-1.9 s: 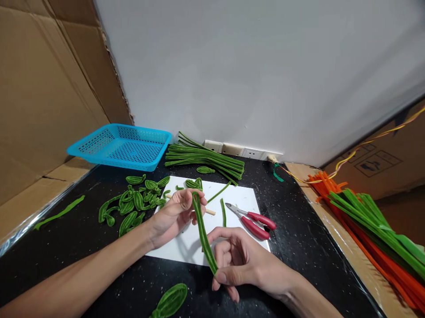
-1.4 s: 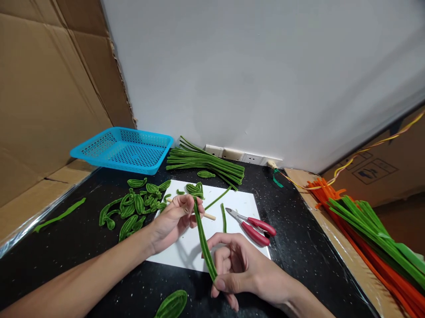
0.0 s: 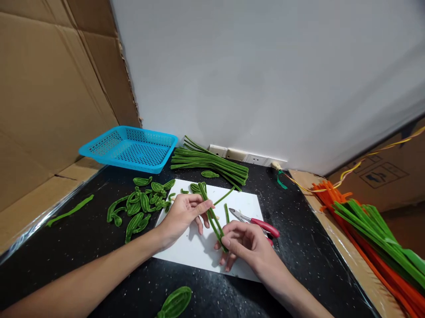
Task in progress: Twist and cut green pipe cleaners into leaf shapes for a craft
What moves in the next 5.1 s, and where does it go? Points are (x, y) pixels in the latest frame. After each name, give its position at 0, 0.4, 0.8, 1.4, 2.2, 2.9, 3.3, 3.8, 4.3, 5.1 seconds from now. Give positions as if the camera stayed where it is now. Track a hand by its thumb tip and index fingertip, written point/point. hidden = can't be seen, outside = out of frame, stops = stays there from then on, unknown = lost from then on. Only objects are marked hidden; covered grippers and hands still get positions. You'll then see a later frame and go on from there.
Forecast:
green pipe cleaner: (212, 216) (207, 195) (211, 204) (222, 208) (220, 213) (216, 211) (217, 208) (223, 220) (222, 214) (221, 223)
left hand: (217, 202)/(212, 213) (215, 202)/(206, 210) (213, 202)/(211, 202) (206, 192)/(207, 198) (207, 191)/(202, 202) (216, 207)/(207, 218) (216, 204)/(209, 213) (225, 224)/(218, 231) (224, 217)/(217, 226) (225, 222)/(221, 234)
right hand: (220, 239)/(221, 240) (241, 218)/(240, 229) (235, 220)/(237, 236) (239, 219)/(239, 229) (241, 229)/(241, 239) (265, 208)/(262, 215) (262, 207)/(260, 214) (253, 213)/(250, 219) (253, 220)/(246, 205) (232, 231)/(230, 229)

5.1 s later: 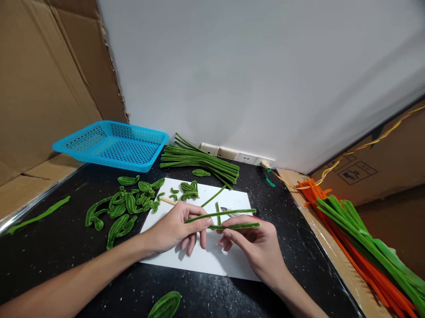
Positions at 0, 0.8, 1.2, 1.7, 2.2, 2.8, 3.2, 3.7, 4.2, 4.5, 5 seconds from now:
green pipe cleaner: (212, 222) (212, 218) (213, 210) (209, 205) (204, 199) (203, 201) (198, 198) (190, 206) (203, 207) (211, 213) (227, 218)
green pipe cleaner leaf: (165, 306) (165, 306) (165, 306) (158, 317) (186, 272) (215, 257) (204, 233) (157, 184) stops
left hand: (217, 220)/(212, 233) (216, 222)/(209, 234) (214, 213)/(206, 224) (207, 201)/(209, 215) (208, 203)/(205, 216) (201, 200)/(204, 212) (201, 207)/(198, 215) (198, 210)/(195, 221) (206, 207)/(209, 213) (213, 212)/(217, 213) (217, 220)/(220, 228)
right hand: (223, 230)/(221, 228) (230, 223)/(228, 224) (224, 225)/(224, 231) (168, 310)/(156, 303) (194, 227)/(171, 231) (204, 260)/(183, 255) (176, 242)/(158, 235) (131, 176)/(137, 162) unknown

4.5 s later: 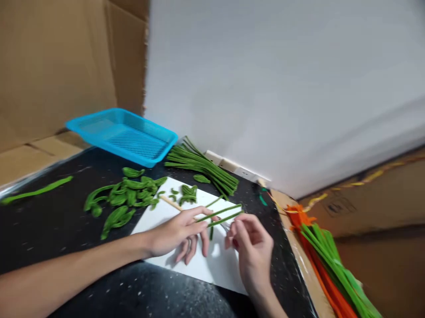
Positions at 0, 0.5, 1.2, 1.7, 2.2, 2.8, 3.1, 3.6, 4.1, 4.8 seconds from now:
green pipe cleaner: (212, 219) (227, 227) (218, 235) (216, 238) (223, 234) (218, 237) (219, 233) (223, 224) (219, 236) (217, 239)
left hand: (216, 219)/(217, 219) (218, 226)/(217, 235) (221, 236)/(216, 244) (225, 241)/(216, 256) (221, 238)/(216, 251) (220, 241)/(209, 254) (220, 231)/(214, 234) (217, 226)/(213, 236) (219, 233)/(211, 249) (219, 235)/(205, 243)
right hand: (230, 219)/(227, 222) (233, 224)/(223, 231) (233, 225)/(223, 235) (225, 232)/(217, 235) (229, 228)/(221, 233) (233, 228)/(222, 227) (225, 229)/(216, 228) (239, 225)/(235, 221) (220, 240)/(221, 235) (220, 247)/(218, 241)

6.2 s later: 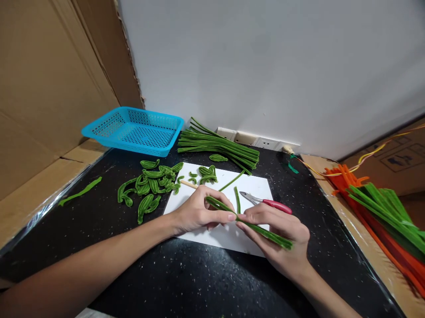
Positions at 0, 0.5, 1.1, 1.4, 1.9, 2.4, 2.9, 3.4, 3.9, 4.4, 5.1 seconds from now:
green pipe cleaner: (239, 219) (237, 216) (236, 209) (239, 218) (241, 218) (237, 215) (237, 211) (240, 216) (236, 209) (241, 220) (241, 203)
left hand: (243, 220)/(234, 218) (241, 213)/(231, 215) (241, 210)/(230, 211) (242, 217)/(230, 223) (244, 219)/(236, 227) (238, 215)/(241, 221) (237, 209)/(240, 217) (241, 216)/(244, 223) (238, 208)/(241, 216) (241, 218)/(245, 229) (241, 200)/(230, 205)
right hand: (240, 223)/(241, 225) (248, 226)/(236, 216) (242, 217)/(236, 217) (242, 225)/(239, 224) (246, 225)/(243, 226) (238, 218)/(246, 231) (254, 210)/(246, 214) (252, 219)/(242, 221) (252, 210)/(243, 211) (248, 218)/(243, 226) (247, 210)/(243, 214)

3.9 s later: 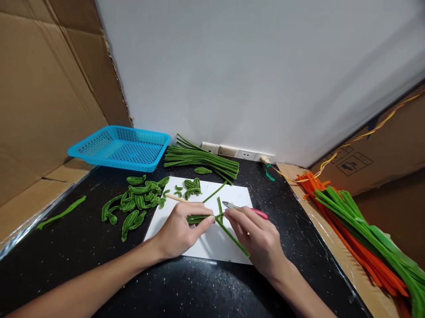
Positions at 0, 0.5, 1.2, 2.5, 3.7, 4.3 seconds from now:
green pipe cleaner: (214, 218) (217, 227) (217, 212) (216, 224) (221, 213) (219, 216)
left hand: (214, 217)/(218, 224) (215, 226)/(220, 235) (216, 209)/(210, 214) (227, 232)/(219, 239) (216, 205)/(211, 214) (216, 209)/(217, 206)
right hand: (227, 218)/(221, 219) (222, 225)/(219, 233) (220, 217)/(219, 222) (216, 222)/(217, 229) (222, 212)/(218, 220) (222, 214)/(214, 220)

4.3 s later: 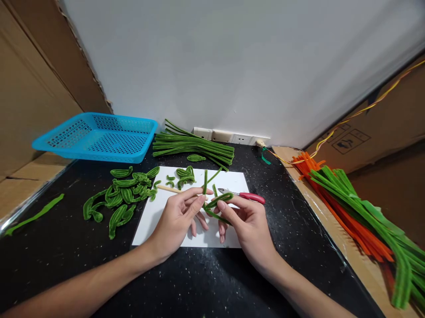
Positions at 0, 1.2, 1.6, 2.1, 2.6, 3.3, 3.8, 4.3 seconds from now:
green pipe cleaner: (214, 204) (214, 206) (208, 200) (214, 201) (211, 206) (210, 203) (208, 204) (205, 204)
left hand: (211, 197)/(212, 194) (220, 210)/(210, 227) (215, 197)/(213, 207) (218, 207)/(215, 200) (217, 209)/(213, 203) (214, 202)/(209, 201) (216, 200)/(210, 203) (214, 200)/(206, 197)
right hand: (218, 203)/(210, 209) (219, 209)/(217, 198) (215, 206)/(215, 195) (223, 198)/(224, 191) (214, 207)/(217, 211) (217, 203)/(218, 205) (211, 206)/(211, 204) (209, 208)/(213, 193)

